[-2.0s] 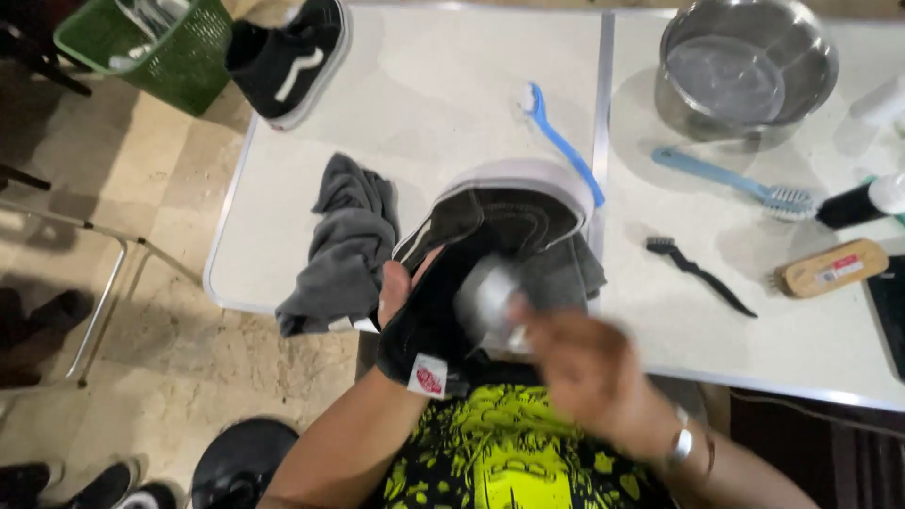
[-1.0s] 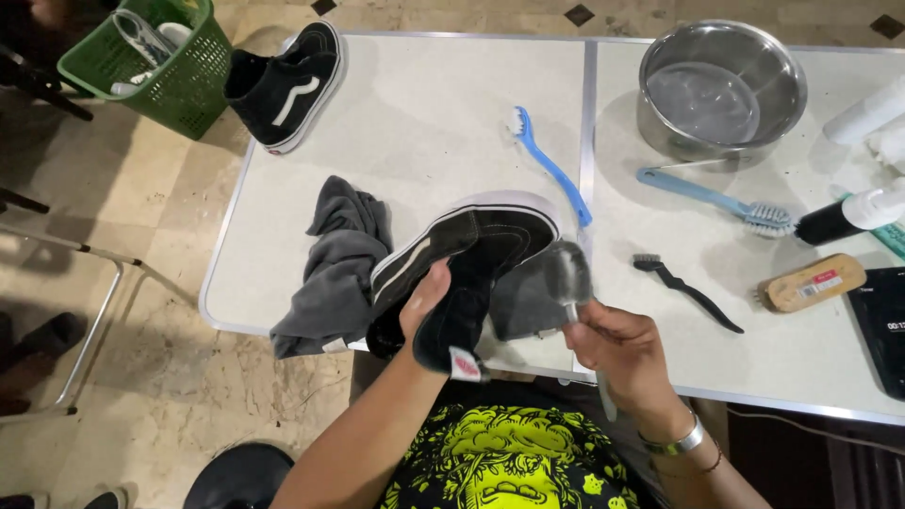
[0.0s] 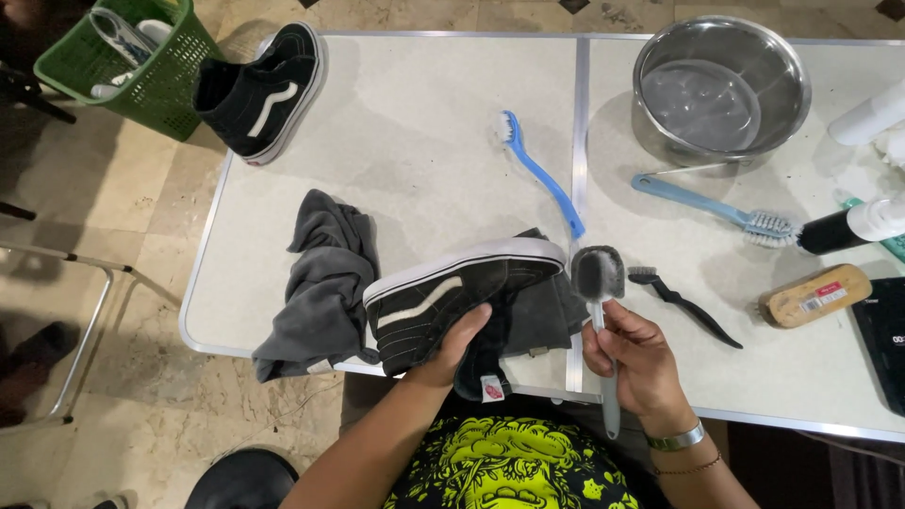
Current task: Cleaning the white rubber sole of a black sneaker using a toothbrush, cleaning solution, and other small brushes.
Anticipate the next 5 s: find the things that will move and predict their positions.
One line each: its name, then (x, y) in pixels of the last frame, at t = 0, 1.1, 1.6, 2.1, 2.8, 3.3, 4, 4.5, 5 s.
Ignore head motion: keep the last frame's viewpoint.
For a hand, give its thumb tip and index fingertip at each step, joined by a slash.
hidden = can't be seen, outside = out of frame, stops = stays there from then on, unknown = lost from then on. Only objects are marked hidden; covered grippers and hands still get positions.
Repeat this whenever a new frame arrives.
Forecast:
black high-top sneaker: (452, 301) (462, 294) (462, 296) (462, 296) (462, 293) (462, 293) (459, 311) (459, 310) (457, 320)
left hand: (488, 308)/(491, 272) (507, 300)/(515, 282) (505, 300)/(518, 285) (512, 304)/(513, 283) (513, 304)/(516, 280) (501, 304)/(512, 285) (518, 333)/(513, 304) (504, 358)/(494, 309) (523, 416)/(491, 329)

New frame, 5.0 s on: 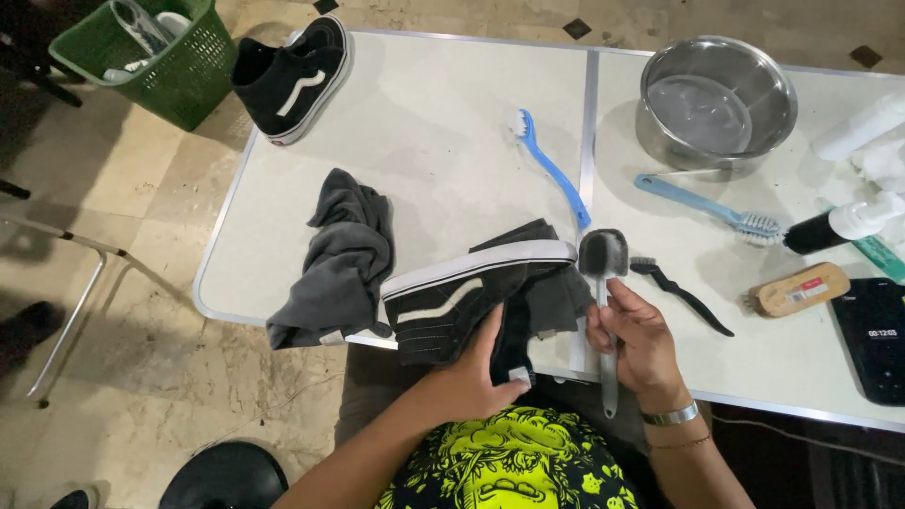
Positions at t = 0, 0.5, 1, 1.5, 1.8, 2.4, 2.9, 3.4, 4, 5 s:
black high-top sneaker: (465, 296) (464, 290) (464, 286) (461, 275) (461, 273) (461, 288) (461, 288) (464, 268) (461, 290) (457, 309)
left hand: (525, 388)/(497, 307) (532, 382)/(514, 303) (514, 349)/(506, 294) (480, 316)/(493, 273) (475, 314)/(482, 269) (485, 317)/(472, 280) (490, 308)/(463, 282) (480, 288)/(442, 289) (512, 313)/(482, 275) (488, 329)/(500, 321)

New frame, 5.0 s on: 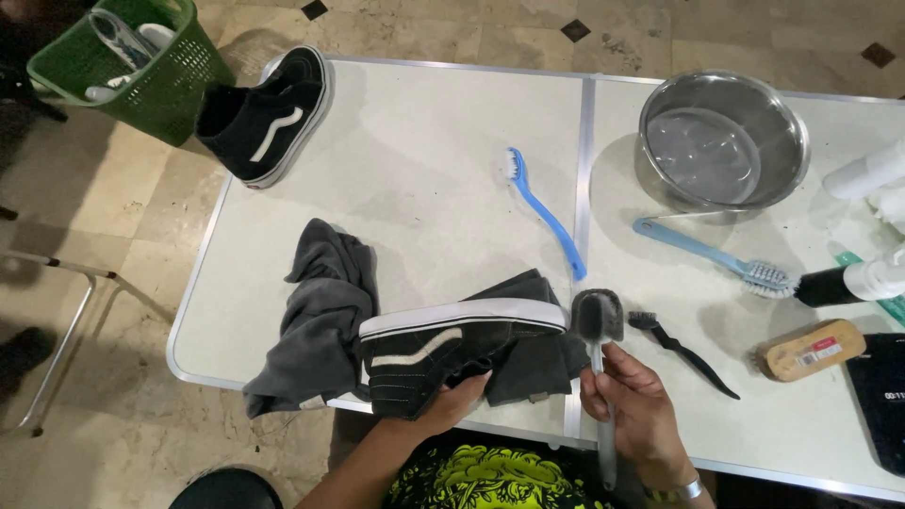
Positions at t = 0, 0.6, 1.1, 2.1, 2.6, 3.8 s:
black high-top sneaker: (450, 349) (452, 349) (450, 344) (448, 340) (452, 339) (498, 380)
left hand: (482, 373)/(495, 359) (485, 380)/(480, 346) (478, 362)/(464, 339) (463, 405)/(452, 373) (446, 387)/(444, 383) (499, 460)/(489, 366)

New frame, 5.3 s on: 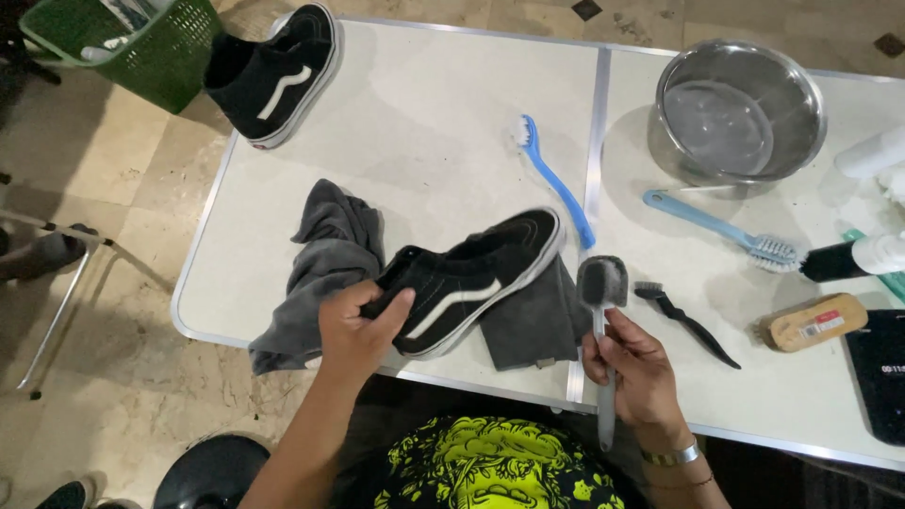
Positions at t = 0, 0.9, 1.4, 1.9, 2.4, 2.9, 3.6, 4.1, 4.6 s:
gray-handled scrub brush: (601, 341) (492, 319) (492, 325) (485, 346) (479, 356) (509, 300) (480, 341) (506, 297) (466, 353)
left hand: (408, 294)/(368, 327) (407, 312)/(391, 340) (400, 314)/(392, 342) stops
right hand: (602, 344)/(609, 310) (519, 330)/(485, 297) (502, 336)/(474, 299) (509, 343)/(477, 315) (506, 366)/(468, 334) (518, 328)/(486, 297) (500, 353)/(468, 317) (525, 322)/(490, 291) (499, 362)/(456, 328)

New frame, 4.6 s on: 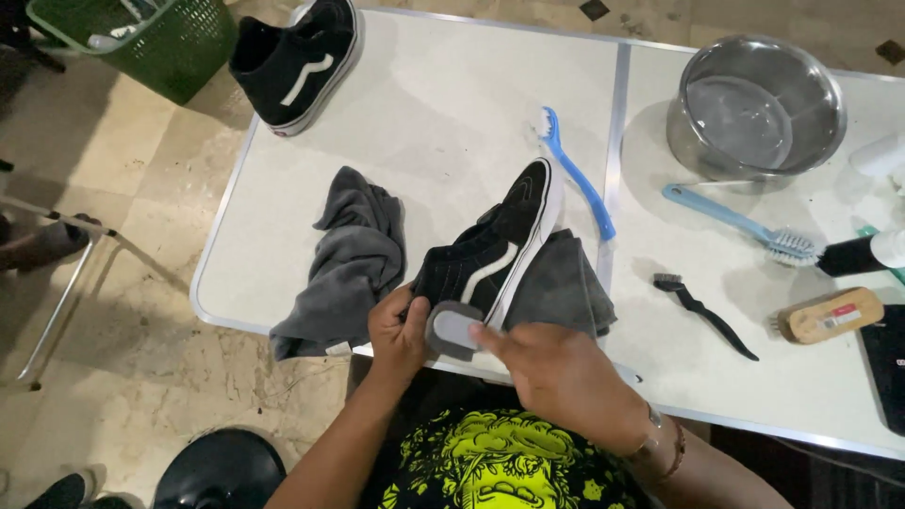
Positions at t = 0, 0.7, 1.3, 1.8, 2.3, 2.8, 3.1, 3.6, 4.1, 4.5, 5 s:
gray-handled scrub brush: (491, 342) (539, 306) (538, 297) (529, 296) (548, 274) (528, 310) (531, 308) (528, 314) (507, 348) (512, 340) (518, 344)
right hand: (522, 352)/(482, 316) (556, 317)/(520, 287) (561, 303)/(527, 278) (544, 312)/(509, 287) (570, 291)/(533, 260) (546, 325)/(513, 294) (548, 328)/(514, 295) (546, 334)/(515, 306) (533, 356)/(496, 329) (537, 342)/(500, 314) (538, 354)/(505, 326)

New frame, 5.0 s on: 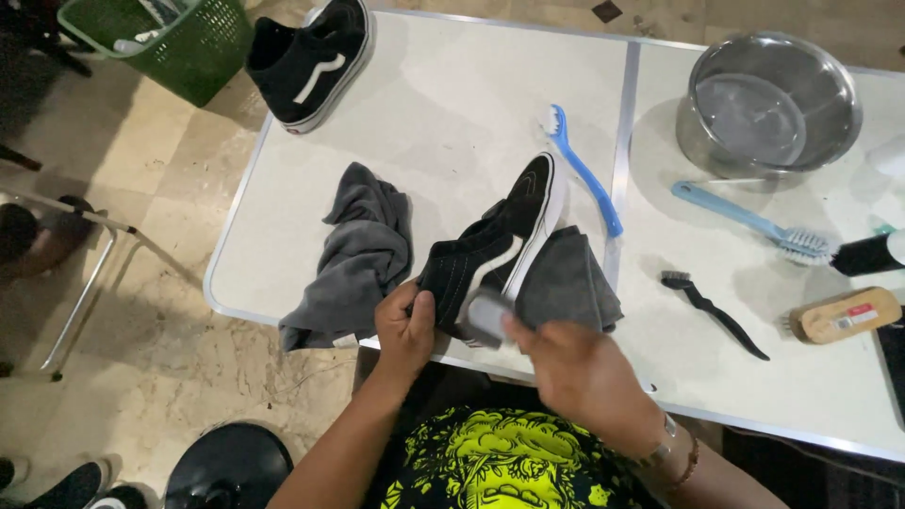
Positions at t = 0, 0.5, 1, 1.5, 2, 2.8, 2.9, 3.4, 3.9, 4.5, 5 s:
black high-top sneaker: (492, 252) (490, 249) (488, 248) (492, 254) (499, 260) (521, 263) (522, 264) (521, 272) (519, 283) (535, 303) (529, 299)
gray-handled scrub brush: (522, 334) (553, 287) (514, 328) (529, 314) (554, 283) (593, 304) (595, 309) (615, 318) (609, 319) (614, 310) (584, 312)
left hand: (425, 291)/(408, 319) (425, 293)/(410, 321) (422, 289)/(406, 318) (426, 290)/(412, 317) (448, 312)/(446, 321) (467, 310)/(465, 292) (474, 318)/(460, 278) (483, 316)/(499, 286) (463, 351)/(484, 282) (507, 366)/(508, 304) (505, 373)/(502, 287)
right hand: (543, 344)/(509, 316) (555, 317)/(530, 280) (540, 337)/(507, 304) (546, 332)/(515, 298) (561, 312)/(532, 286) (595, 312)/(598, 277) (593, 316)/(597, 279) (616, 325)/(624, 286) (608, 330)/(618, 294) (620, 317)/(615, 287) (591, 338)/(563, 313)

